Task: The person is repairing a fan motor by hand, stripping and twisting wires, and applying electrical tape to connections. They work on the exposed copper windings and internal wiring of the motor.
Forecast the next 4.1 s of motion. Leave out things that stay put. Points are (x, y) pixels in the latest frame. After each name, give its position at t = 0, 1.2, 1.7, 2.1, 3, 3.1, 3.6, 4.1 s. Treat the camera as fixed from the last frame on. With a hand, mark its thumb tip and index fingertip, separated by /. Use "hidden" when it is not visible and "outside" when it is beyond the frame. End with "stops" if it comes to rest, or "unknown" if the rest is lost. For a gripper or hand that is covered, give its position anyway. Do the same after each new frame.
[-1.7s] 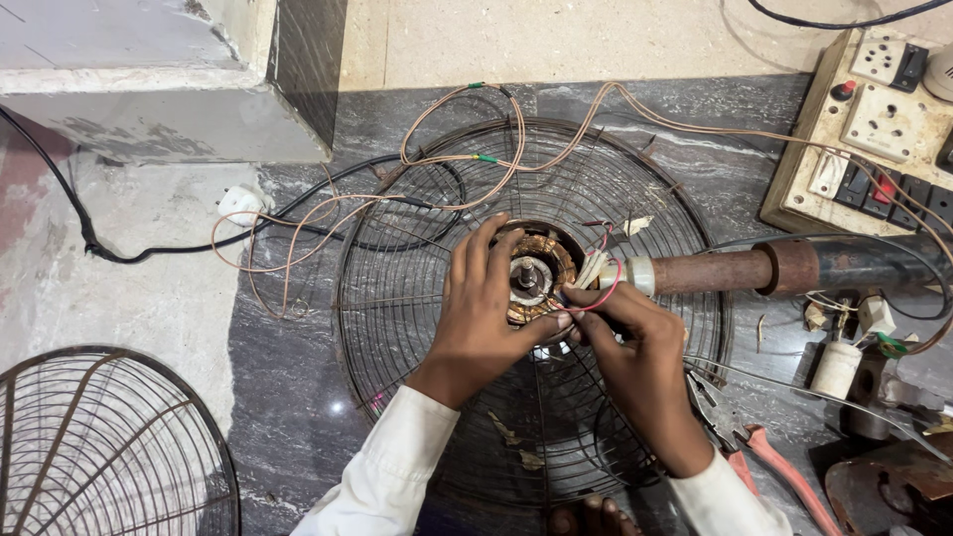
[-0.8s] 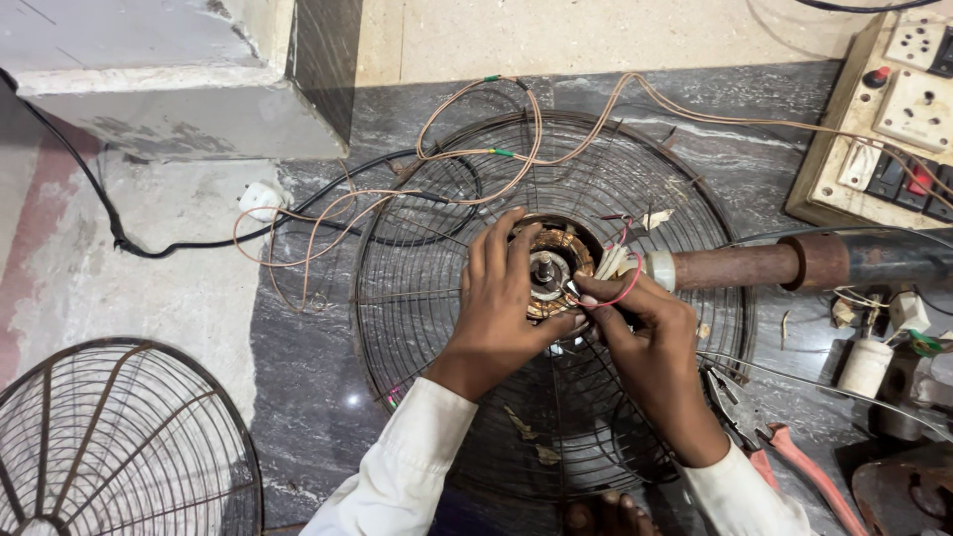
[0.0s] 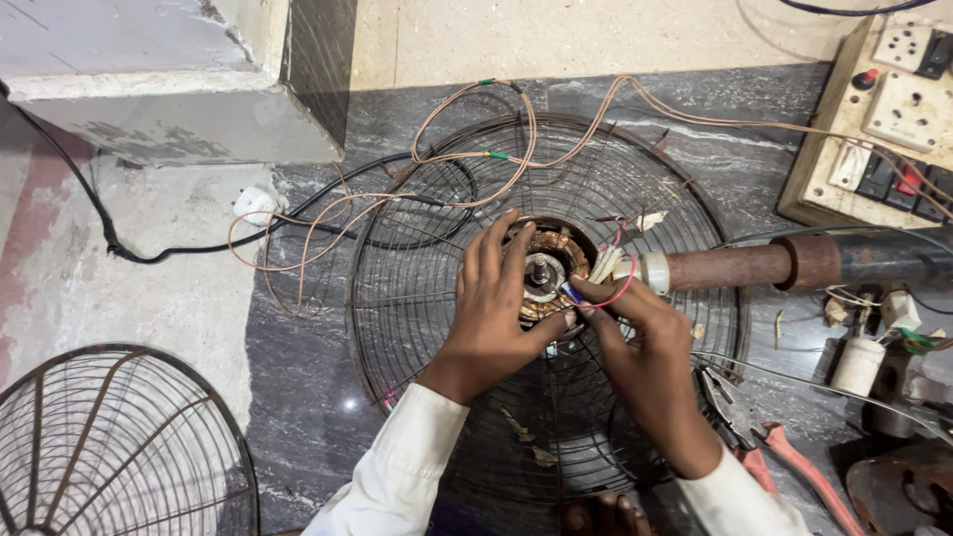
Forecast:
bundle of white-sleeved and red motor lead wires: (605, 270) (606, 268) (600, 272) (603, 271) (605, 276) (604, 278) (603, 287) (602, 291)
left hand: (567, 321)/(526, 226) (569, 319)/(525, 226) (572, 323)/(524, 227) (569, 324)/(523, 227) (562, 321)/(567, 295) (564, 320)/(570, 301) (560, 329)/(563, 306) (555, 335)/(556, 311)
right hand: (585, 308)/(575, 273) (592, 314)/(589, 283) (600, 315)/(600, 305) (591, 315)/(590, 297) (605, 337)/(600, 302) (605, 345)/(593, 303) (605, 368)/(583, 314) (600, 368)/(583, 316)

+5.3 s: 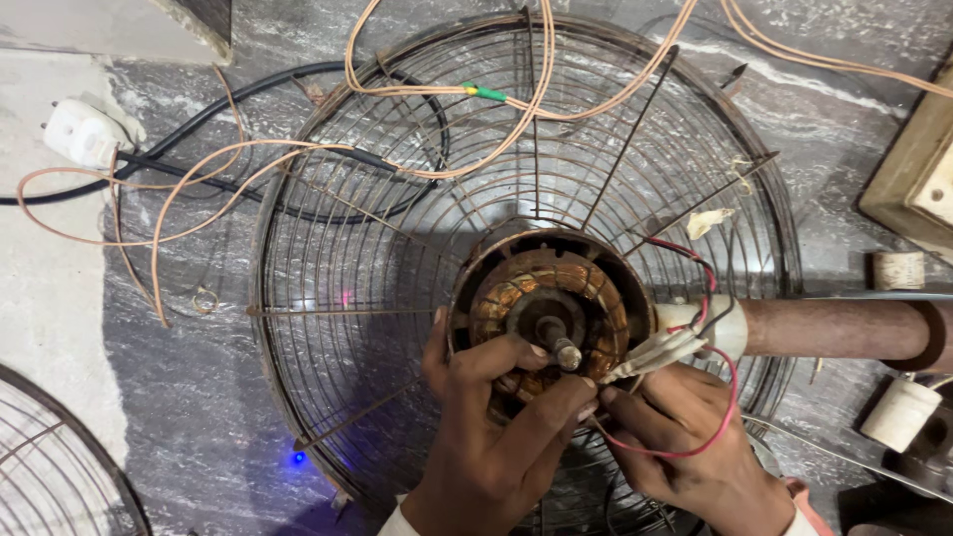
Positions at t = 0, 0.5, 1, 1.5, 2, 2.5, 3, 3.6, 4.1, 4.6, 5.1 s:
bundle of white-sleeved and red motor lead wires: (660, 351) (668, 352) (660, 350) (660, 362) (663, 381) (645, 374) (681, 377) (692, 382) (665, 365) (682, 379) (661, 358)
thin black tying cord: (628, 514) (628, 514) (628, 514) (628, 514) outside outside (638, 530) (625, 434) (653, 451) (650, 456) (645, 449)
left hand: (576, 408)/(581, 390) (581, 411)/(584, 387) (576, 413)/(581, 388) (579, 418)/(579, 397) (602, 446)/(588, 406) (591, 417)/(562, 417) (597, 422)/(601, 399) (617, 428)/(626, 396) (564, 388)/(577, 381) (608, 412)/(620, 384) (566, 378)/(579, 369)
right hand: (613, 428)/(611, 395) (625, 444)/(614, 386) (636, 438)/(609, 386) (648, 435)/(653, 385) (649, 422)/(645, 395) (613, 414)/(614, 393) (656, 408)/(656, 395) (654, 457)/(661, 455) (640, 471)/(643, 462) (630, 471)/(632, 459) (626, 465)/(628, 455)

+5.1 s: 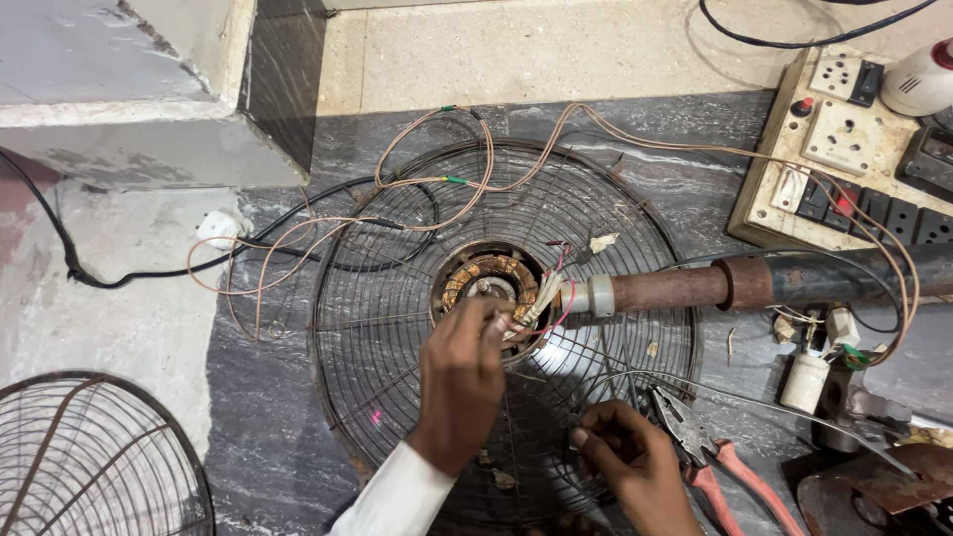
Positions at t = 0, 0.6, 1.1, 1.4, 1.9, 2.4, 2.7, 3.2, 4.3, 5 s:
thin black tying cord: (578, 402) (586, 411) (587, 428) (585, 423) (571, 467) (568, 468) (566, 469) (562, 471) (559, 475) hidden
left hand: (494, 315)/(508, 317) (403, 328)/(411, 323) (509, 342)/(508, 328) (504, 338)/(503, 324) (507, 335)/(500, 312) (504, 334)/(504, 317) (490, 325)/(501, 314) (491, 326)/(505, 315) (502, 331)/(498, 322) (478, 323)/(474, 305)
right hand: (578, 436)/(581, 430) (631, 493)/(630, 479) (679, 529)/(677, 514) (614, 450)/(611, 429) (544, 330)/(555, 319) (526, 347)/(532, 327) (526, 341)/(530, 322) (549, 324)/(556, 320) (518, 355)/(523, 337) (530, 344)/(527, 320)

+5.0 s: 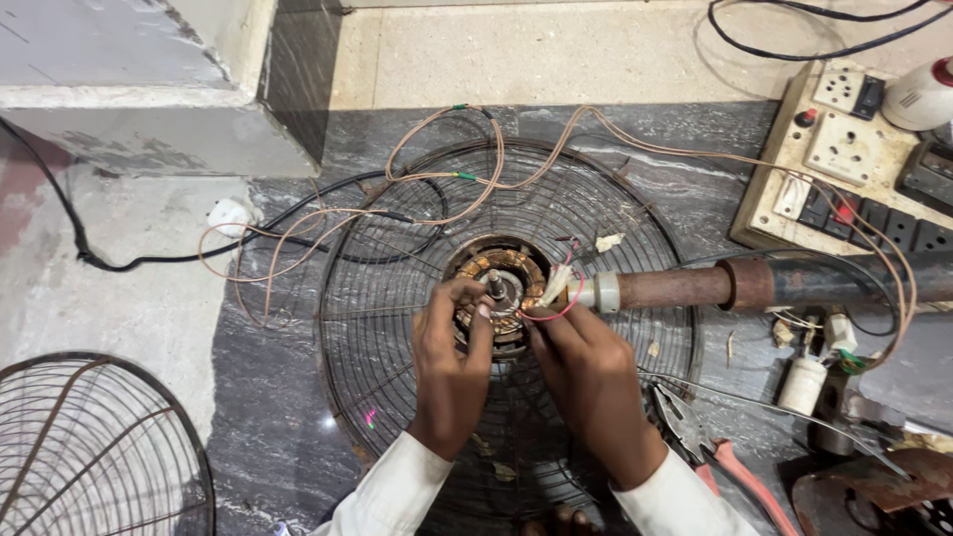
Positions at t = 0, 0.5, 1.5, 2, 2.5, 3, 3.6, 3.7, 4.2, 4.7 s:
thin black tying cord: hidden hidden (560, 459) (566, 458) (571, 449) (572, 459) (569, 452) (569, 452) (572, 451) (576, 431)
left hand: (484, 312)/(481, 295) (369, 302)/(346, 264) (435, 336)/(430, 302) (450, 339)/(451, 309) (465, 340)/(468, 317) (479, 348)/(481, 321) (501, 341)/(503, 305) (505, 341)/(511, 308) (510, 341)/(507, 312) (516, 338)/(507, 323)
right hand: (536, 334)/(533, 309) (529, 325)/(552, 314) (519, 334)/(531, 324) (542, 327)/(549, 324) (550, 323)/(548, 330) (518, 356)/(529, 326) (538, 354)/(545, 328) (526, 354)/(539, 324) (539, 349)/(539, 353) (677, 429)/(655, 438)

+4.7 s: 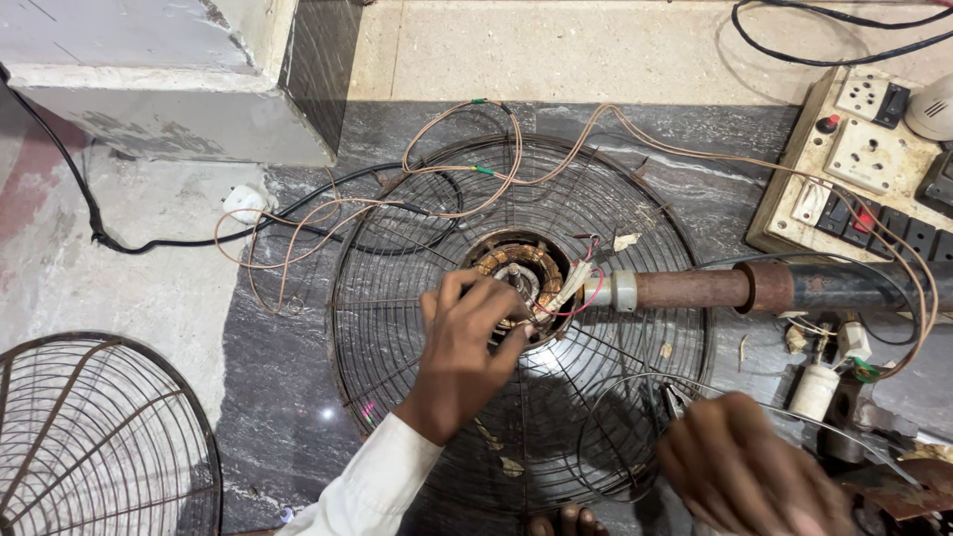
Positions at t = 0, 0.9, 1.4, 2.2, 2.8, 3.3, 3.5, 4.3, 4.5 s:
thin black tying cord: (584, 424) (573, 462) (573, 461) hidden hidden (577, 435) (580, 443) (573, 445) (572, 445)
left hand: (527, 331)/(518, 316) (507, 298)/(500, 295) (437, 278)/(437, 280) (516, 356)/(512, 340) (513, 386)/(517, 354) (495, 394)/(501, 375) (334, 289)/(333, 282) (452, 361)/(438, 330) (504, 352)/(495, 340)
right hand: (686, 422)/(663, 431) (528, 339)/(534, 321) (522, 324)/(533, 323) (528, 373)/(535, 323) (533, 367)/(535, 346) (610, 408)/(616, 417) (538, 362)/(538, 347) (534, 320)/(535, 328) (568, 342)/(565, 345)

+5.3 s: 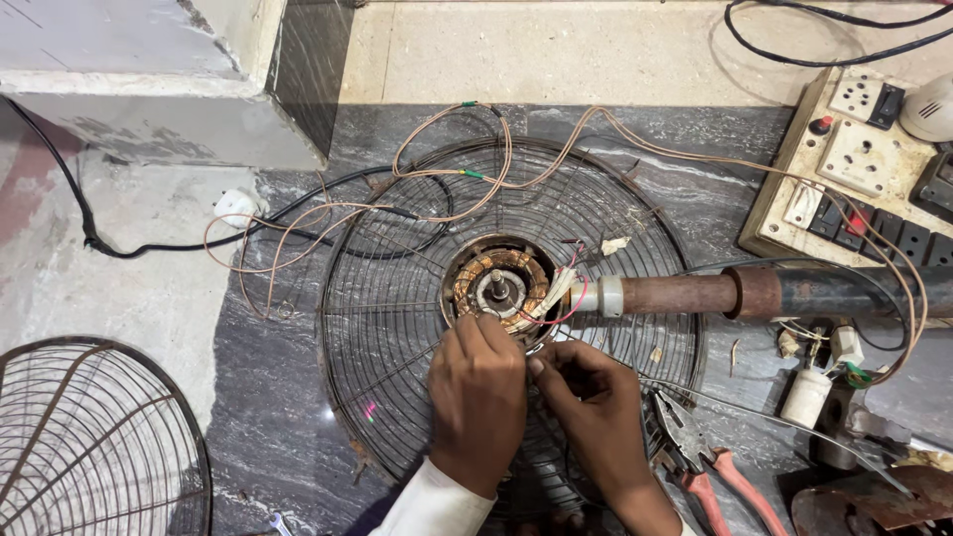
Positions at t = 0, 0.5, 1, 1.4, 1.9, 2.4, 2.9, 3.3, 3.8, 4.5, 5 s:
thin black tying cord: (563, 439) (564, 440) (560, 443) (560, 443) (559, 443) (621, 381) (632, 411) (629, 410) (564, 479) (565, 480) (629, 410)
left hand: (499, 344)/(491, 345) (445, 317)/(437, 318) (497, 340)/(483, 343) (498, 341)/(487, 344) (492, 328)/(469, 344) (370, 304)/(428, 309) (489, 359)/(478, 339) (487, 344)/(472, 334) (411, 334)/(400, 320) (483, 348)/(474, 322) (488, 345)/(477, 333)
right hand: (536, 368)/(533, 366) (542, 363)/(538, 363) (537, 370)/(532, 370) (537, 372)/(532, 371) (540, 367)/(534, 370) (491, 344)/(503, 336) (533, 343)/(527, 346) (513, 344)/(512, 337) (517, 352)/(485, 320) (506, 332)/(498, 312) (502, 337)/(501, 322)

